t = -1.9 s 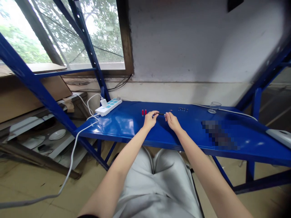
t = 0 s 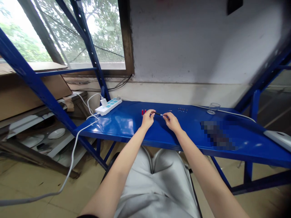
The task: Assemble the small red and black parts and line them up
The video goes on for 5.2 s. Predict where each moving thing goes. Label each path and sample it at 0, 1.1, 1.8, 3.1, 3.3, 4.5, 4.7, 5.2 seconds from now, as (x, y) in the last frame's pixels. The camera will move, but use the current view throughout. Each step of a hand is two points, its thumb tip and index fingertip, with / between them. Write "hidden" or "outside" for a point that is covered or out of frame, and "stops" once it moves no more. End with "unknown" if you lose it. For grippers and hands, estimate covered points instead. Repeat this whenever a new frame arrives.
small black tube part: (157, 113) (158, 117) (159, 119) (168, 111) stops
left hand: (154, 114)/(156, 112) (158, 117)/(159, 115) (156, 116)/(159, 115) (146, 115)/(148, 113) (149, 118)/(150, 116) (156, 115)/(158, 114) stops
right hand: (164, 117)/(163, 116) (160, 119)/(160, 120) (159, 120)/(162, 121) (169, 114)/(169, 114) (169, 114)/(169, 114) (163, 112)/(162, 118) stops

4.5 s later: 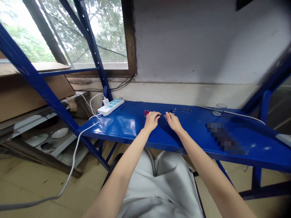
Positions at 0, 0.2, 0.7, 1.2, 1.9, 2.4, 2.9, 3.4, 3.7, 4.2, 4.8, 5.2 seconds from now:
small black tube part: (161, 115) (161, 116) (159, 116) (160, 116) (157, 115) (155, 114) (156, 113) (168, 113) (170, 113) stops
left hand: (159, 116)/(161, 115) (160, 117)/(162, 116) (160, 116)/(162, 116) (157, 113)/(158, 119) (156, 110)/(156, 119) (160, 113)/(161, 113) (161, 112)/(160, 113) (172, 116)/(170, 115) (173, 115)/(170, 116) (172, 116)/(170, 117) (168, 116)/(166, 114) (154, 113)/(155, 112)
right hand: (166, 113)/(166, 119) (166, 114)/(167, 121) (167, 115)/(167, 121) (165, 115)/(165, 121) (164, 117)/(163, 117) (164, 118)/(161, 115) (164, 119)/(162, 117) (175, 117)/(175, 117) (174, 117)/(174, 118) (173, 117)/(174, 118) (173, 118)/(174, 118) (175, 114)/(177, 115)

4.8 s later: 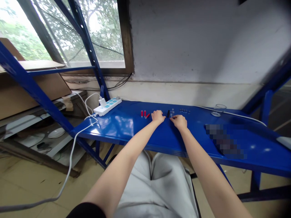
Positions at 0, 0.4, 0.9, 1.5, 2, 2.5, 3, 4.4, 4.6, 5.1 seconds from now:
small red tube part: (147, 116) (150, 115) (153, 114) (157, 112) (159, 114) (158, 114) (162, 111) (164, 115) (166, 116) (168, 116)
left hand: (166, 117)/(163, 115) (151, 114)/(152, 113) (153, 115)/(154, 116) (157, 109)/(158, 107) (157, 111)/(155, 111) (155, 112)/(153, 112) (163, 112)/(163, 110) (167, 117)/(166, 116) (169, 117)/(167, 118) (169, 118)/(167, 120)
right hand: (171, 119)/(172, 119) (173, 115)/(175, 116) (172, 113)/(174, 116) (167, 115)/(168, 118) (161, 117)/(161, 119) (161, 118)/(160, 115) (166, 116)/(165, 112) (173, 120)/(173, 119) stops

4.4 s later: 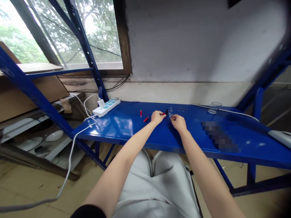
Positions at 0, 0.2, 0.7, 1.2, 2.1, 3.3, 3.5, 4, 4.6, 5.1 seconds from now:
small red tube part: (146, 119) (146, 119) (146, 119) (146, 119) (147, 118) (155, 117) (154, 116) (149, 112) (165, 117) (166, 118)
left hand: (166, 115)/(164, 115) (167, 116)/(166, 117) (167, 117)/(165, 118) (162, 116)/(160, 113) (146, 119)/(147, 118) (153, 115)/(155, 115) (155, 116)/(154, 113) (152, 113)/(151, 113) (167, 118)/(165, 119) (166, 121)/(165, 121)
right hand: (172, 119)/(171, 118) (172, 119)/(171, 118) (170, 119)/(170, 120) (170, 119)/(172, 119) (169, 114)/(170, 117) (161, 118)/(159, 116) (161, 118)/(158, 115) (166, 116)/(165, 114) (171, 120)/(172, 121) (170, 121)/(172, 122)

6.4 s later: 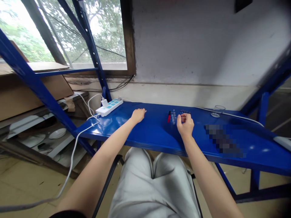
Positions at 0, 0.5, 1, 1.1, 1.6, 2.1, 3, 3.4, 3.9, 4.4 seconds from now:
small red tube part: (147, 112) (149, 111) (148, 108) (148, 108) (145, 105) (146, 103) (167, 119) (167, 123) (168, 122) (146, 107)
left hand: (146, 112)/(144, 113) (147, 104)/(149, 110) (146, 102)/(149, 107) (145, 102)/(148, 107) (142, 98)/(146, 104) (148, 103)/(148, 103) (171, 122)/(169, 121) (171, 125)/(168, 125) (169, 123)/(170, 122) (145, 108)/(144, 107)
right hand: (180, 116)/(181, 116) (165, 118)/(165, 119) (154, 108)/(154, 114) (153, 108)/(152, 114) (151, 108)/(151, 109) (152, 109)/(149, 105) (173, 124)/(174, 125) (173, 126)/(174, 127) (173, 126)/(174, 127) (166, 110)/(166, 110)

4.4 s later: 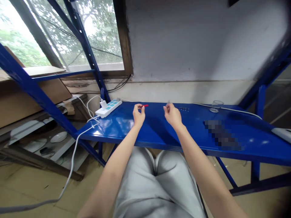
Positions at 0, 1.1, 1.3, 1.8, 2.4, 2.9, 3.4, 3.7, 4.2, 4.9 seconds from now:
small red tube part: (145, 106) (147, 113) (148, 113) (149, 116) (151, 112) (142, 112) (140, 113) (139, 113) hidden hidden
left hand: (144, 107)/(143, 107) (145, 113)/(144, 113) (145, 113)/(145, 113) (149, 116)/(148, 115) (153, 115)/(151, 115) (143, 115)/(142, 117) (140, 117)/(139, 118) (140, 117)/(139, 118) (149, 116)/(149, 113) (150, 116)/(152, 113)
right hand: (165, 108)/(165, 108) (152, 118)/(153, 118) (152, 118)/(153, 118) (151, 117)/(153, 117) (153, 116)/(153, 116) (154, 116)/(153, 115) (154, 116)/(153, 115) (154, 113)/(152, 111) (183, 109)/(184, 107) (178, 120)/(177, 119)

